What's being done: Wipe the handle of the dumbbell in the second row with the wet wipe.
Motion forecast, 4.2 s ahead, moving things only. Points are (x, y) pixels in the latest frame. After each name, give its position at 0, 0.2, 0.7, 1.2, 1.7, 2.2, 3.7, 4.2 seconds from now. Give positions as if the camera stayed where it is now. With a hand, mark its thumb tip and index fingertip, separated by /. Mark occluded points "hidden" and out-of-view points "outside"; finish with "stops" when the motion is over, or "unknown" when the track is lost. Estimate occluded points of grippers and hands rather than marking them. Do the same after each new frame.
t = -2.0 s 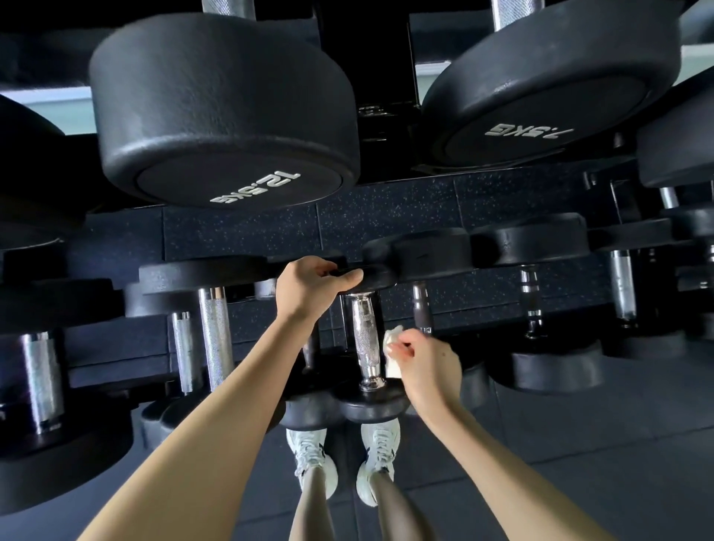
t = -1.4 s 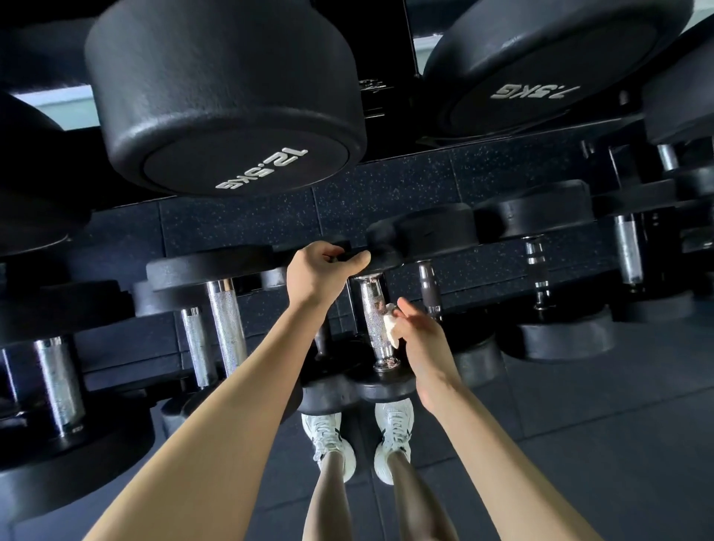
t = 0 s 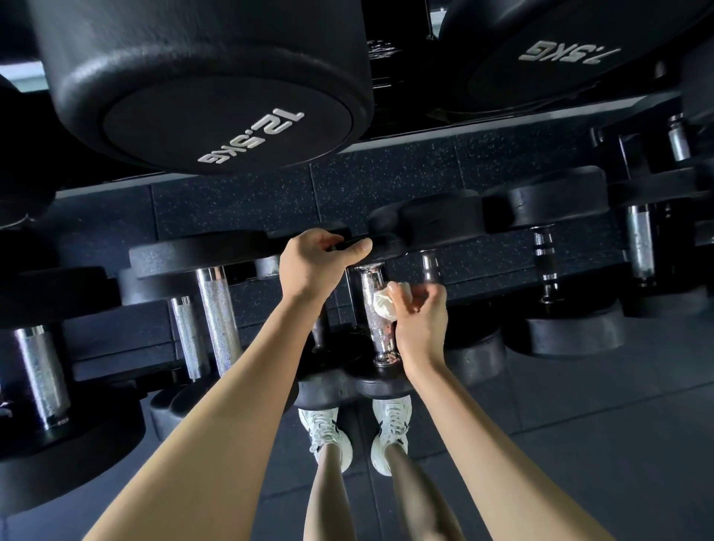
white wet wipe: (385, 302) (399, 289) (373, 279) (373, 280) (388, 343) (369, 280) (385, 316) (379, 308)
left hand: (371, 237)/(350, 245) (371, 237)/(349, 244) (369, 235)/(347, 242) (370, 236)/(344, 242) (371, 236)/(348, 242) (371, 239)/(350, 243) (379, 257)/(376, 223) (354, 253)/(360, 221)
right hand: (395, 280)/(408, 287) (418, 267)/(426, 275) (368, 272)/(367, 292) (371, 278)/(382, 299) (386, 342)/(414, 362) (376, 274)/(374, 277) (376, 312)/(375, 303) (372, 301)/(381, 300)

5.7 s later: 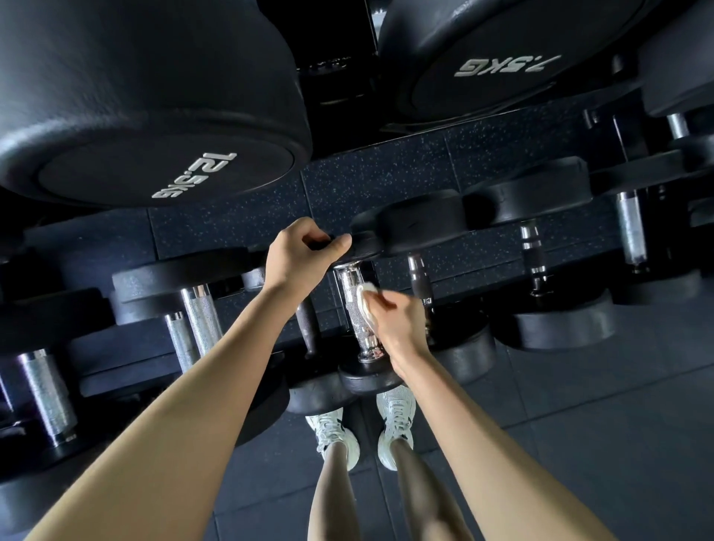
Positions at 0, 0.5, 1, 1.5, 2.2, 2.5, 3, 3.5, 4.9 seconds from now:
white wet wipe: (367, 299) (367, 308) (368, 324) (363, 332) (350, 288) (351, 297) (360, 323) (370, 329) (366, 314)
left hand: (347, 235)/(328, 244) (349, 236)/(341, 240) (361, 241)/(353, 220) (336, 279)/(341, 239) (352, 259)/(348, 238) (352, 259)/(348, 238) (352, 260)/(348, 239) (354, 260)/(350, 238) (345, 283)/(342, 236)
right hand: (363, 293)/(359, 307) (363, 312)/(377, 329) (362, 324)/(365, 316) (353, 332)/(366, 333) (358, 294)/(358, 290) (348, 304)/(349, 291) (364, 315)/(367, 319) (368, 326)/(375, 323) (358, 326)/(366, 313)

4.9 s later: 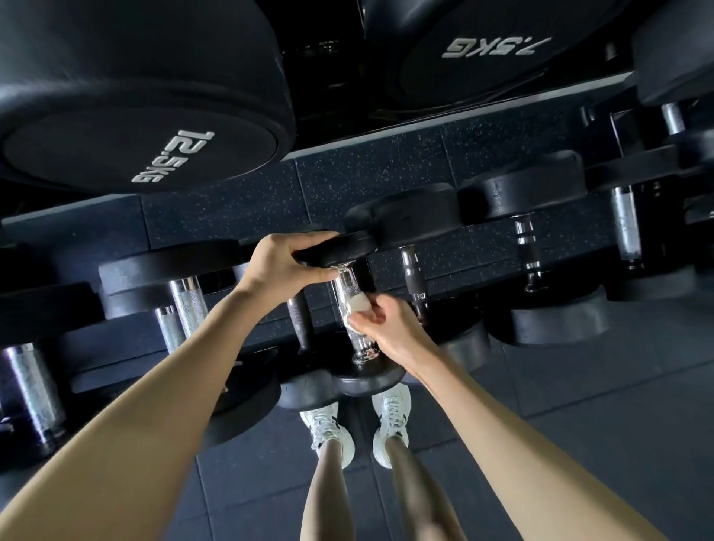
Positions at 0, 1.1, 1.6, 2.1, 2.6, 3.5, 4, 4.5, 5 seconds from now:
white wet wipe: (358, 309) (520, 289) (516, 280) (440, 291) (301, 327) (178, 301) (214, 371) (208, 331) (197, 307)
small dumbbell with contoured chrome handle: (354, 312) (511, 261) stops
black dumbbell with straight silver handle: (195, 322) (195, 322) (195, 322) (195, 322) (195, 322) (193, 340) (184, 340) stops
left hand: (336, 276)/(333, 229) (506, 216)/(506, 176) (498, 211)/(488, 163) (280, 286)/(279, 267) (186, 337)/(185, 322) (132, 258)/(135, 241) (132, 257)/(137, 241) stops
right hand: (350, 320)/(358, 308) (503, 298)/(529, 299) (509, 287)/(513, 283) (453, 291)/(441, 273) (305, 319)/(295, 325) (187, 293)/(182, 314) (211, 360)/(233, 362) (206, 326)/(203, 323) (195, 309)/(200, 305)

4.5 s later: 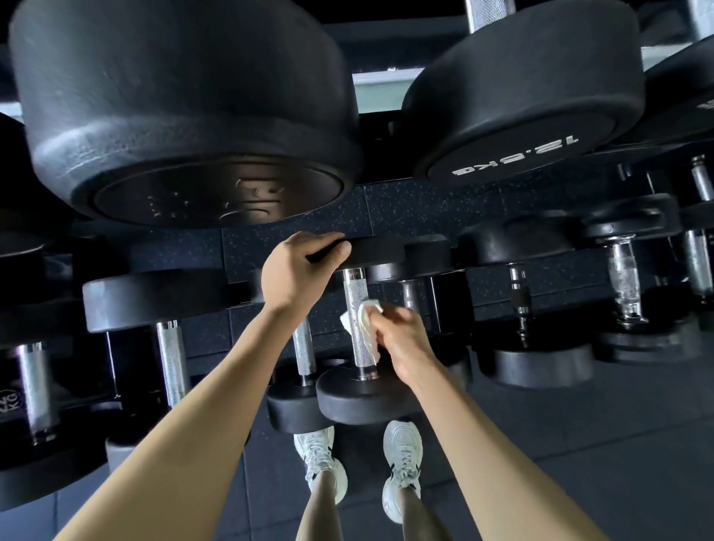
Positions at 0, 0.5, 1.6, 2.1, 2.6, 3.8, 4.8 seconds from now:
white wet wipe: (363, 319) (354, 296) (357, 314) (356, 306) (356, 287) (366, 342) (359, 309)
left hand: (345, 242)/(343, 231) (345, 242)/(345, 233) (345, 242)/(345, 232) (346, 242)/(346, 233) (346, 240)/(347, 232) (357, 326)/(359, 327) (364, 298)/(356, 326)
right hand: (361, 314)/(358, 311) (355, 297)/(355, 295) (367, 287)/(360, 321) (352, 299)/(350, 308) (343, 291)/(360, 286) (385, 340)/(374, 315) (402, 344)/(391, 350)

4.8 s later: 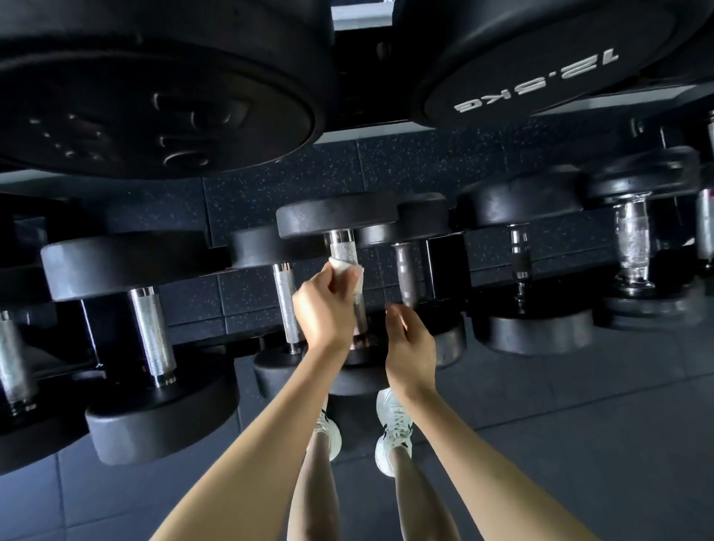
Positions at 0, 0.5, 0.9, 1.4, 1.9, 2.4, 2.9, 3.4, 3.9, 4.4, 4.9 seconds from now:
white wet wipe: (347, 274) (351, 253) (346, 295) (352, 319) (355, 334) (353, 328) (346, 300) (311, 307) (305, 276) (377, 277) (590, 246)
black dumbbell with straight silver handle: (350, 288) (350, 288) (350, 288) (350, 288) (350, 288) (350, 288) (350, 288) (349, 288) (348, 290) (429, 296) (630, 274)
left hand: (352, 263)/(343, 292) (346, 239)/(364, 259) (365, 304)/(355, 310) (364, 289)/(355, 302) (369, 319)/(349, 329) (371, 306)/(355, 308) (371, 268)/(347, 292) (319, 294)/(316, 272) (298, 260)/(281, 200) (361, 264)/(361, 197) (574, 229)/(580, 165)
right hand: (393, 311)/(381, 318) (393, 313)/(385, 302) (393, 311)/(385, 317) (395, 314)/(386, 308) (397, 314)/(389, 306) (397, 318)/(384, 309) (384, 314)/(382, 306) (327, 261)/(346, 255) (331, 268)/(326, 274) (409, 265)/(405, 274) (603, 240)/(597, 250)

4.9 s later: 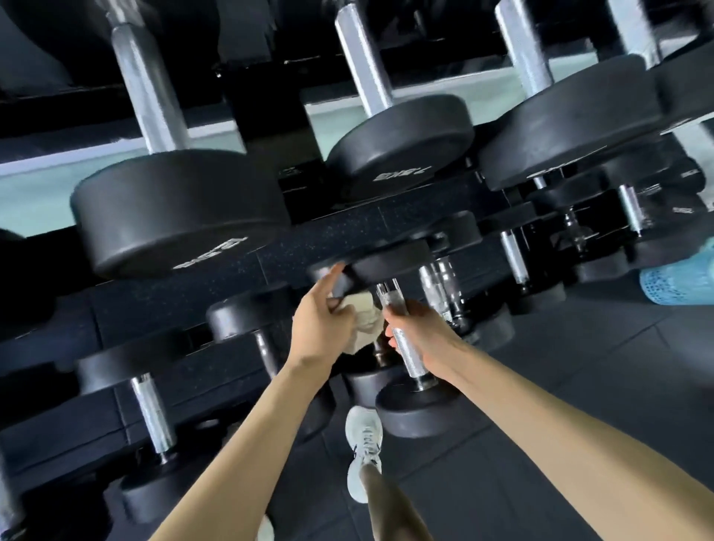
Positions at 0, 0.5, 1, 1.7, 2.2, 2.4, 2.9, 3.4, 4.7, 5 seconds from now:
white wet wipe: (361, 321) (490, 268) (521, 263) (530, 259) (522, 261) (500, 264) (362, 363) (285, 378) (261, 348) (259, 346)
black dumbbell with straight silver handle: (405, 332) (530, 283) (548, 282) (536, 270) (535, 271) (551, 265) (542, 269) (542, 269) hidden hidden
left hand: (346, 311)/(341, 261) (475, 250)/(484, 205) (508, 245)/(518, 209) (518, 247)/(523, 216) (510, 248)/(504, 212) (492, 252)/(481, 216) (350, 339)/(359, 327) (227, 370)/(234, 361) (245, 314)/(231, 337) (246, 314)/(227, 337)
right hand: (382, 309)/(380, 317) (506, 256)/(505, 263) (525, 258)/(524, 261) (522, 253)/(522, 253) (522, 253)/(520, 255) (551, 241)/(549, 236) (355, 377)/(356, 348) (285, 382)/(284, 393) (252, 351)/(253, 352) (256, 337)/(254, 340)

